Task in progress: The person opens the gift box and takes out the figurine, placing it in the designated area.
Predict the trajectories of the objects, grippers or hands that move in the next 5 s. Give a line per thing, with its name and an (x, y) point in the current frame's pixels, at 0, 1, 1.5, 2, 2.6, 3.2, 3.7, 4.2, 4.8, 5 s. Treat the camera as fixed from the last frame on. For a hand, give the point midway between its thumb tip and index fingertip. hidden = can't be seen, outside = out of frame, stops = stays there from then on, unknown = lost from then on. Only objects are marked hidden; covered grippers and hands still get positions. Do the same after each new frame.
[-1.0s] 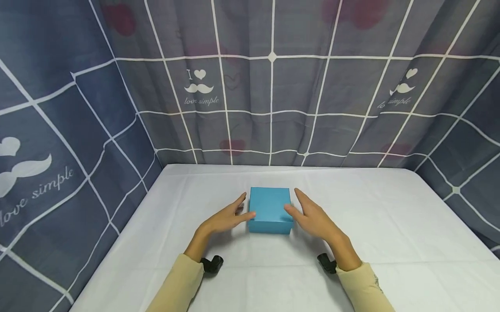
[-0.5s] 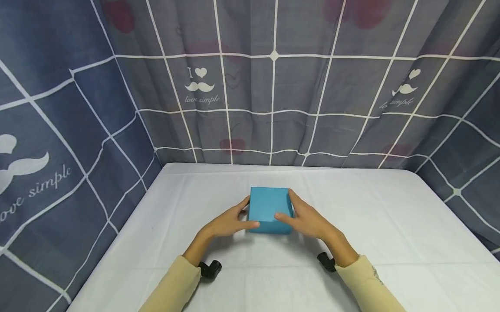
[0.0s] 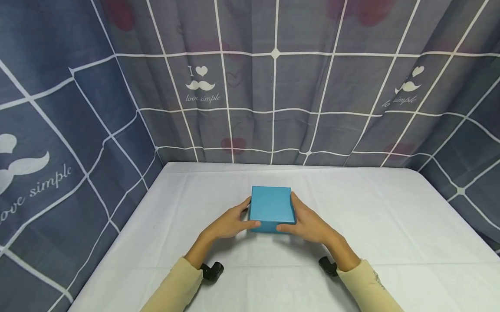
blue gift box lid: (272, 205) (272, 204) (272, 202) (273, 200) (265, 195) (253, 194) (242, 198) (237, 202) stops
left hand: (254, 209) (254, 211) (255, 208) (257, 205) (248, 201) (237, 203) (231, 213) (230, 217) (227, 198) (230, 195)
right hand: (282, 208) (284, 207) (285, 205) (285, 203) (279, 198) (264, 197) (248, 199) (237, 202) (237, 198) (236, 198)

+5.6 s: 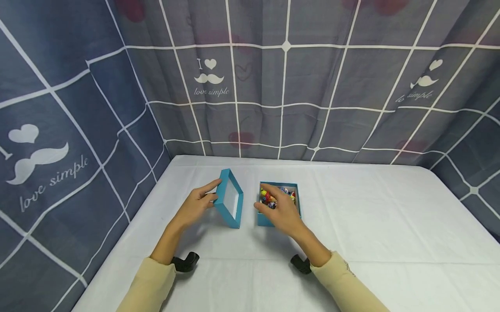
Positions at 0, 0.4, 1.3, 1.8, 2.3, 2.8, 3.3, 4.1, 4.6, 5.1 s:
blue gift box lid: (229, 198) (220, 201) stops
left hand: (217, 187) (204, 191) (227, 201) (258, 201) stops
right hand: (255, 195) (264, 195) (269, 204) (272, 205) (270, 206) (269, 202) (266, 196) (268, 198) (268, 205) (262, 205)

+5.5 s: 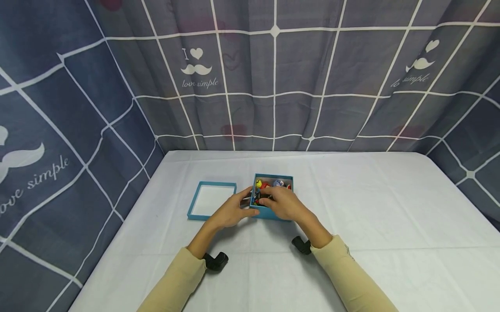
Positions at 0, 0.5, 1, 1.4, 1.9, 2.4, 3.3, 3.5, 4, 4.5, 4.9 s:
black and yellow figurine with pointed ears: (259, 198) (259, 198) (261, 197) (262, 197) (263, 196) (267, 194) (284, 184) (292, 179) (305, 182) (308, 185) (309, 187)
right hand: (256, 200) (256, 202) (259, 192) (260, 192) (262, 188) (265, 184) (285, 175) (295, 173) (308, 176) (309, 179) (311, 182)

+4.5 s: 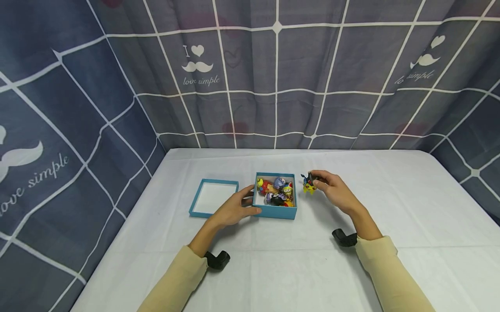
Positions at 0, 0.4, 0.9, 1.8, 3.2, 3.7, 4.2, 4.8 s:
right hand: (311, 178) (313, 181) (313, 182) (311, 183) (311, 173) (278, 184) (262, 185) (260, 182)

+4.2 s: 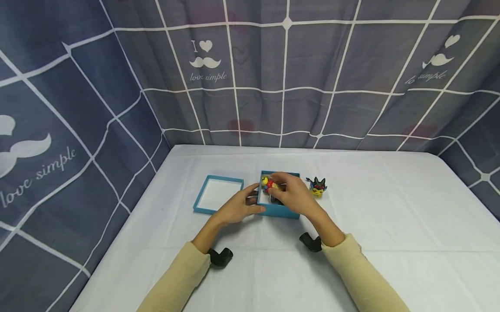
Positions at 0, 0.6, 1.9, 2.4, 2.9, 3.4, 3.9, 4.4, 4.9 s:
red figurine with yellow head: (269, 184) (268, 183) (268, 184) (267, 185) (268, 182) (269, 177) (268, 175) (269, 172) (273, 171)
right hand: (268, 184) (265, 181) (261, 186) (261, 185) (263, 182) (265, 175) (265, 171) (267, 168) (271, 166)

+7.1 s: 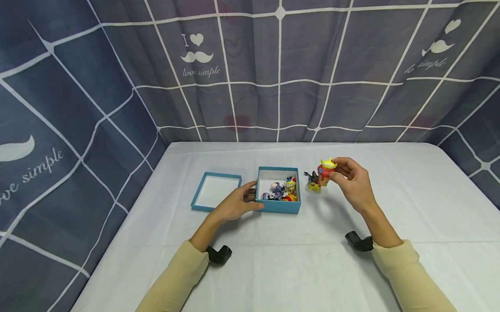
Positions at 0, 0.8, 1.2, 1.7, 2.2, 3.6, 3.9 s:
red figurine with yellow head: (326, 171) (336, 179) stops
right hand: (332, 169) (340, 177) (337, 179) (338, 178) (340, 177) (345, 172) (351, 165)

